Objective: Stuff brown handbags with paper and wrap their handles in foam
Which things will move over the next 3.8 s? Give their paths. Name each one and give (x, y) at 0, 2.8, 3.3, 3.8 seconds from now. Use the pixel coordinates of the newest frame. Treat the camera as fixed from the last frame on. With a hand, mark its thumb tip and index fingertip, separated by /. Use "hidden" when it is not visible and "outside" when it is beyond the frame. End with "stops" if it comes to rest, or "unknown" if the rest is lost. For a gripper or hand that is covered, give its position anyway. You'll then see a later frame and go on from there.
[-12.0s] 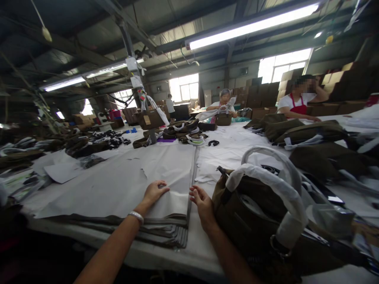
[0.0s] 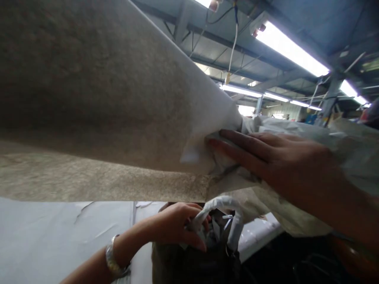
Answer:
brown handbag with foam-wrapped handles: (192, 252) (183, 222) (180, 218) (177, 216)
large sheet of white stuffing paper: (201, 134) hidden hidden (202, 216)
left hand: (207, 250)/(211, 227) (178, 198)/(172, 209) unknown

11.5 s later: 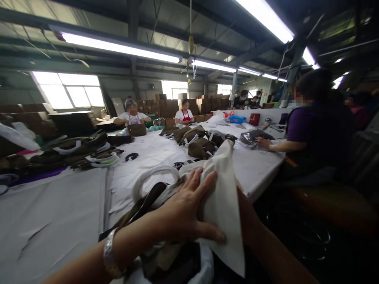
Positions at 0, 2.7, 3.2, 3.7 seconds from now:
brown handbag with foam-wrapped handles: (163, 241) (175, 203) (173, 209) (161, 220)
right hand: (229, 179)/(206, 185) (173, 200)/(174, 197) (183, 191)/(182, 191) (179, 192)/(178, 192)

